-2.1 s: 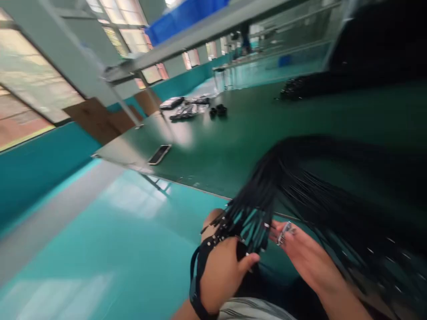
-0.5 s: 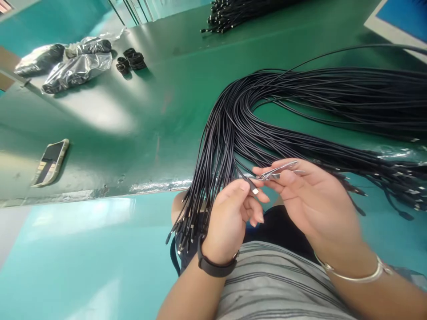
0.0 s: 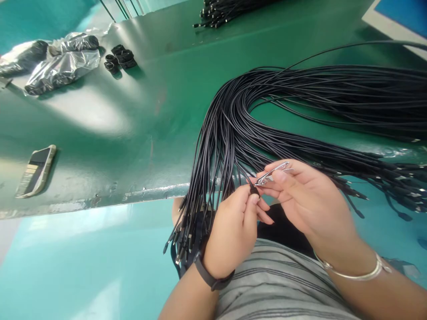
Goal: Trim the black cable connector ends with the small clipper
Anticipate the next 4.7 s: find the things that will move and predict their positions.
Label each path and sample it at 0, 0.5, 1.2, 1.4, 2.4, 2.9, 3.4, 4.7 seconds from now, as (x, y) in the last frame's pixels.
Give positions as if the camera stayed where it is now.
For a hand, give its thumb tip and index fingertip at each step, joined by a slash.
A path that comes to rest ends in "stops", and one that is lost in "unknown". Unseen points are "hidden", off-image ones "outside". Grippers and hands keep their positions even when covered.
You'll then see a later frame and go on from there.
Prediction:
small silver nail clipper: (272, 174) (269, 174) (270, 175) (267, 177) (258, 181) (263, 181) (270, 182) (277, 189)
small bunch of black cables with connectors: (252, 188) (252, 189) (226, 198) (231, 202) (242, 195) (243, 209) (229, 230) (252, 224)
left hand: (254, 193)/(264, 204) (254, 195)/(264, 208) (233, 197)/(227, 203) (230, 196)/(232, 208) (248, 198)/(251, 198) (259, 214)/(249, 213) (243, 236)/(225, 220) (268, 221)/(265, 221)
right hand: (273, 169)/(268, 170) (267, 170)/(265, 171) (266, 174)/(264, 174) (262, 175)/(260, 175) (253, 176)/(252, 178) (257, 181)/(256, 180) (266, 188)/(260, 179) (268, 195)/(264, 185)

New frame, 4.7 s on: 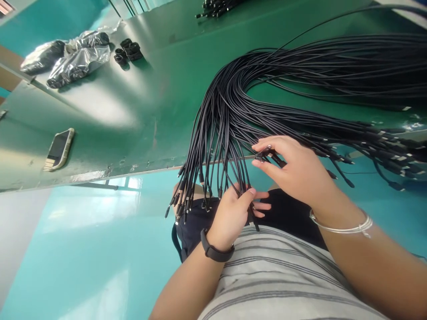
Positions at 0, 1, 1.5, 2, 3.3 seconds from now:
small silver nail clipper: (264, 155) (262, 173) (267, 167) (264, 175) (249, 181)
small bunch of black cables with connectors: (243, 191) (236, 192) (240, 200) (239, 194) (228, 194)
left hand: (257, 187)/(256, 189) (255, 190)/(251, 193) (248, 186)/(260, 191) (262, 189)/(259, 197) (239, 194)/(239, 196)
right hand: (256, 161)/(253, 152) (259, 170)/(259, 174) (267, 161)/(265, 166) (259, 172)/(260, 174) (243, 181)/(243, 183)

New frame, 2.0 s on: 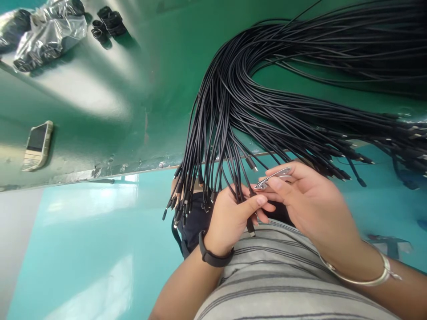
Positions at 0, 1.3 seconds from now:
small silver nail clipper: (272, 179) (255, 185)
small bunch of black cables with connectors: (242, 197) (230, 196)
left hand: (269, 194)/(265, 201) (242, 197)/(242, 197)
right hand: (267, 175)/(267, 176) (248, 186)/(248, 187)

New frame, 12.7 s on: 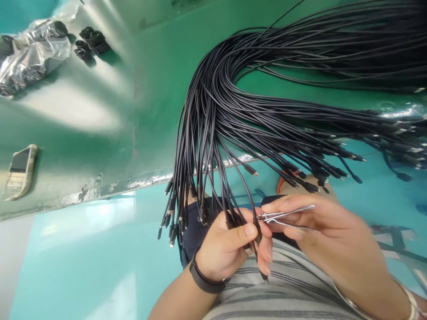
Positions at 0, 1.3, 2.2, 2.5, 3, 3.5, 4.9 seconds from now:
small silver nail clipper: (284, 216) (285, 217) (283, 211) stops
left hand: (252, 223)/(267, 237) (255, 226)/(266, 233) (260, 226)/(264, 232) (256, 224)/(266, 232) (261, 226)/(264, 230) (257, 224)/(264, 232) (261, 222)/(264, 228)
right hand: (273, 221)/(275, 211) (278, 221)/(281, 212) (281, 213)/(279, 205) (276, 218)/(276, 208) (285, 209)/(278, 203) (276, 215)/(275, 207) (281, 210)/(279, 205)

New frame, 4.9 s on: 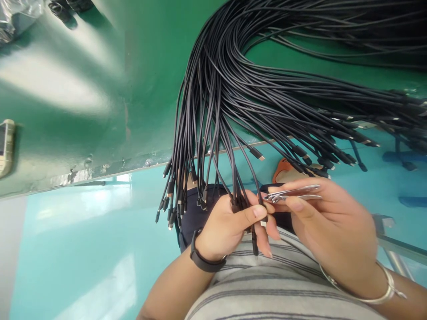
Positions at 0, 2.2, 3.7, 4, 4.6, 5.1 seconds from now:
small silver nail clipper: (290, 194) (262, 200) hidden (314, 156) (258, 187) (271, 160)
small bunch of black cables with connectors: (245, 202) (236, 201) (238, 201) (240, 200) stops
left hand: (265, 205)/(267, 212) (261, 204)/(255, 202) (260, 200)/(260, 212) (263, 197)/(260, 210) (268, 201)/(263, 212) (268, 202)/(273, 199)
right hand: (286, 194)/(285, 189) (262, 205)/(259, 199) unknown

